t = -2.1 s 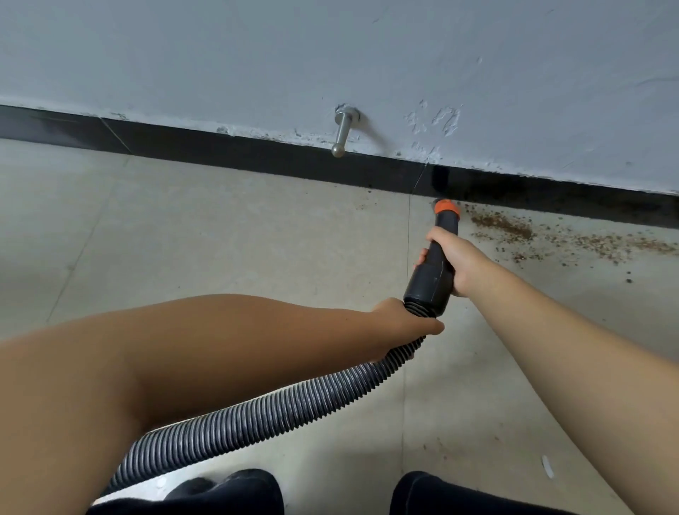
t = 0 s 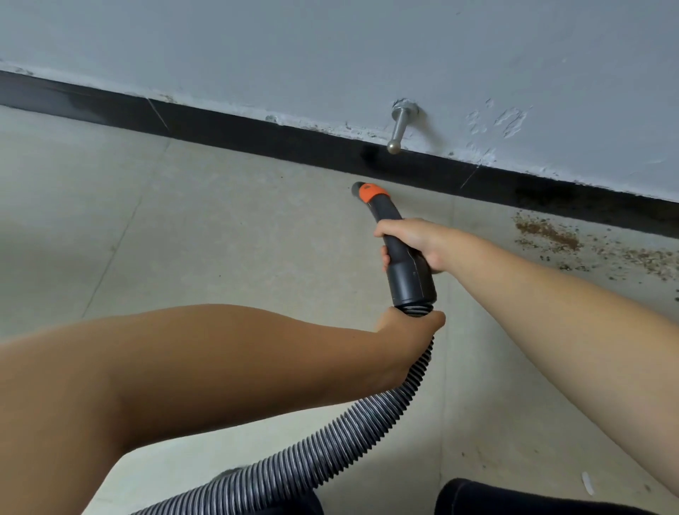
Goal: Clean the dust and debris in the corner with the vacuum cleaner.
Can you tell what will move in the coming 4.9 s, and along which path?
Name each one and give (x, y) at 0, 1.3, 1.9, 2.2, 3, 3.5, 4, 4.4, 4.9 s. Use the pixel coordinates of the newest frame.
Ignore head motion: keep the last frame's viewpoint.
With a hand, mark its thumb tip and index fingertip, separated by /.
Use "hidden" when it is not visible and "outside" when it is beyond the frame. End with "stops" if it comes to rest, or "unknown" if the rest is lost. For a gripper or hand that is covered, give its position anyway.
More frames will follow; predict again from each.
ribbed vacuum hose with black and orange nozzle: (411, 285) (548, 392) (661, 458) (647, 496) (598, 397) (667, 380) (614, 382) (630, 399) (648, 375)
left hand: (438, 311)/(432, 324) (576, 458)/(553, 450) outside outside (636, 457)/(619, 454) outside/(671, 428) (636, 425)/(626, 437) (659, 447)/(650, 458) outside/(657, 420)
right hand: (373, 238)/(378, 239) (517, 326)/(524, 332) (612, 380)/(614, 385) (583, 412)/(584, 411) (567, 335)/(570, 338) (644, 322)/(646, 326) (581, 320)/(582, 324) (586, 337)/(589, 340) (614, 317)/(614, 319)

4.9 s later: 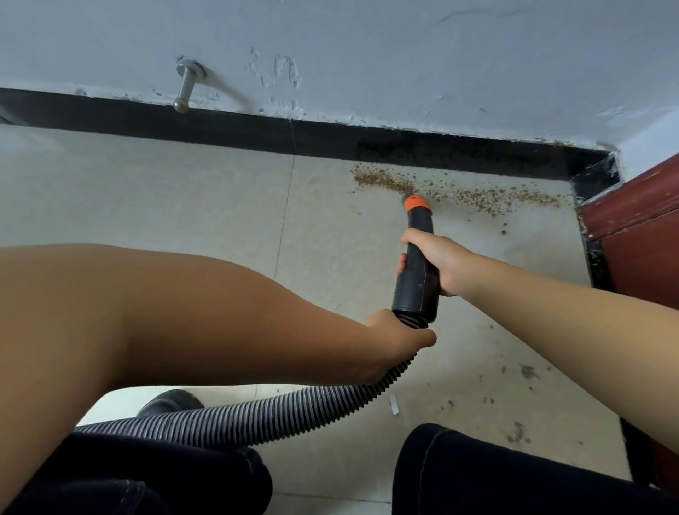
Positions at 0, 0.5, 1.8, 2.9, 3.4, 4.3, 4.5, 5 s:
ribbed vacuum hose with black and orange nozzle: (415, 295) (390, 283) (388, 263) (414, 246) (384, 271) (511, 321) (478, 323) (509, 303)
left hand: (431, 340)/(417, 334) (412, 325)/(397, 323) (407, 299)/(394, 299) (426, 282)/(412, 282) (404, 312)/(393, 309) (526, 366)/(505, 360) (496, 370)/(482, 366) (528, 345)/(504, 340)
right hand: (395, 246)/(401, 250) (362, 237)/(370, 241) (363, 217)/(371, 221) (398, 203)/(407, 207) (357, 226)/(365, 226) (500, 266)/(504, 272) (459, 268)/(463, 272) (503, 250)/(505, 253)

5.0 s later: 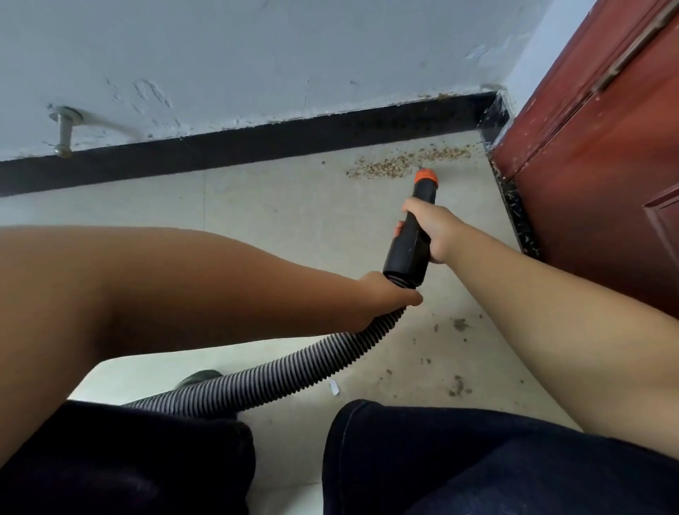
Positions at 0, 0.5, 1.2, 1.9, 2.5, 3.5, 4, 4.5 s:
ribbed vacuum hose with black and orange nozzle: (406, 262) (377, 266) (374, 272) (408, 234) (411, 224) (372, 246) (453, 230) (451, 236)
left hand: (422, 299)/(405, 300) (394, 303)/(381, 304) (398, 302)/(389, 305) (425, 265)/(411, 270) (423, 255)/(412, 260) (389, 279)/(377, 283) (461, 262)/(443, 266) (458, 272)/(444, 273)
right hand: (395, 213)/(400, 215) (358, 218)/(364, 219) (346, 225)/(354, 226) (392, 188)/(397, 192) (398, 180)/(405, 185) (351, 202)/(357, 207) (446, 187)/(453, 192) (441, 189)/(447, 192)

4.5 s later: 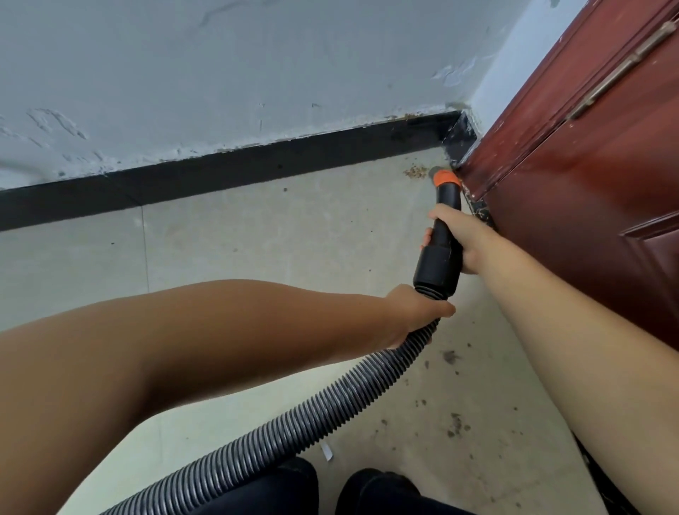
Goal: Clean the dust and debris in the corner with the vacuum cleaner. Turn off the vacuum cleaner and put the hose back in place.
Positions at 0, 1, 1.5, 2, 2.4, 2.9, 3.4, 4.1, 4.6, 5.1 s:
ribbed vacuum hose with black and orange nozzle: (438, 271) (433, 239) (416, 265) (424, 234) (411, 267) (446, 280) (353, 357) outside hidden hidden
left hand: (453, 314)/(435, 312) (444, 273)/(425, 276) (434, 310)/(419, 308) (435, 269)/(414, 271) (438, 301)/(421, 307) (469, 324)/(448, 330) (383, 407)/(367, 414) outside unknown
right hand: (421, 219)/(427, 221) (421, 189)/(429, 194) (392, 214)/(398, 218) (416, 187)/(424, 192) (378, 217)/(385, 225) (416, 229)/(424, 233) (325, 294)/(335, 296) (264, 396)/(281, 403) unknown

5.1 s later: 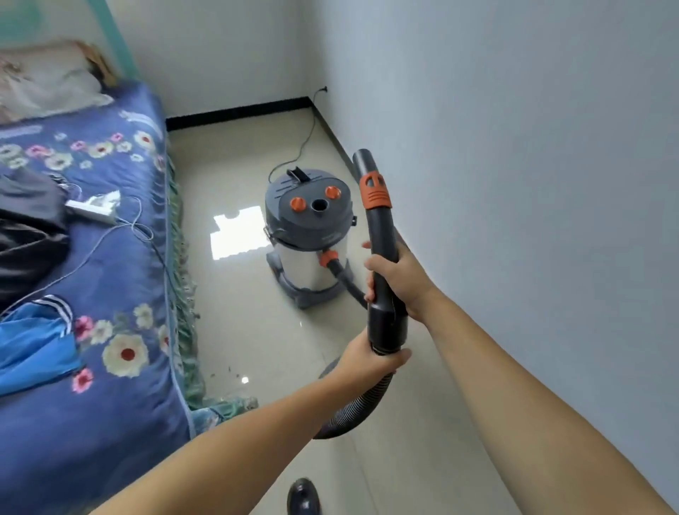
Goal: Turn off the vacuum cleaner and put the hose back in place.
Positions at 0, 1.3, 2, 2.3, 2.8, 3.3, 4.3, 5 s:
ribbed vacuum hose with black and orange nozzle: (387, 327) (252, 180) (261, 174) (242, 134) (231, 82) (253, 67) (309, 146) (295, 176)
left hand: (410, 355)/(400, 341) (257, 191)/(252, 194) (267, 188)/(262, 186) (252, 154)/(248, 153) (231, 141)/(222, 129) (251, 104)/(249, 91) (307, 154)/(309, 147) (291, 178)/(287, 176)
right hand: (365, 265)/(364, 250) (298, 203)/(308, 206) (291, 195)/(293, 194) (267, 150)/(255, 122) (258, 92)/(267, 70) (283, 90)/(284, 74) (327, 160)/(332, 155) (298, 175)/(301, 178)

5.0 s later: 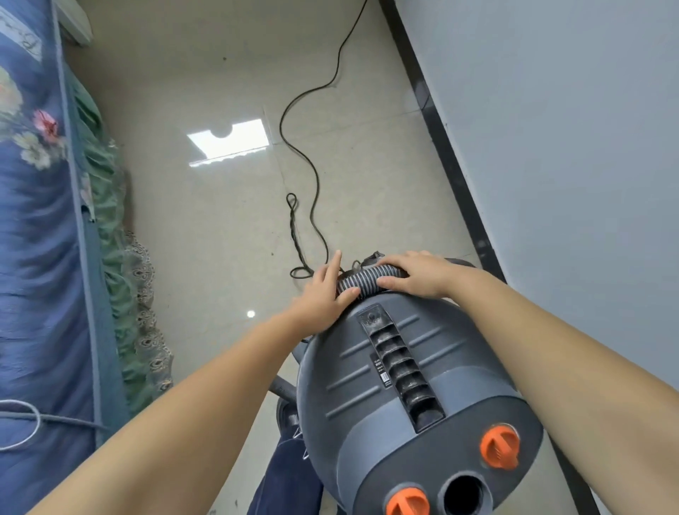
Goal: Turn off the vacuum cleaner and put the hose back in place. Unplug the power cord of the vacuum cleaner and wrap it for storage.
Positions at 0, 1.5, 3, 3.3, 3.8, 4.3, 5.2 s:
ribbed vacuum hose with black and orange nozzle: (369, 279) (185, 392) hidden hidden hidden hidden hidden
left hand: (358, 287)/(343, 256) (112, 221)/(145, 228) outside outside outside outside outside
right hand: (375, 278)/(375, 262) (246, 202)/(254, 178) outside outside outside outside outside

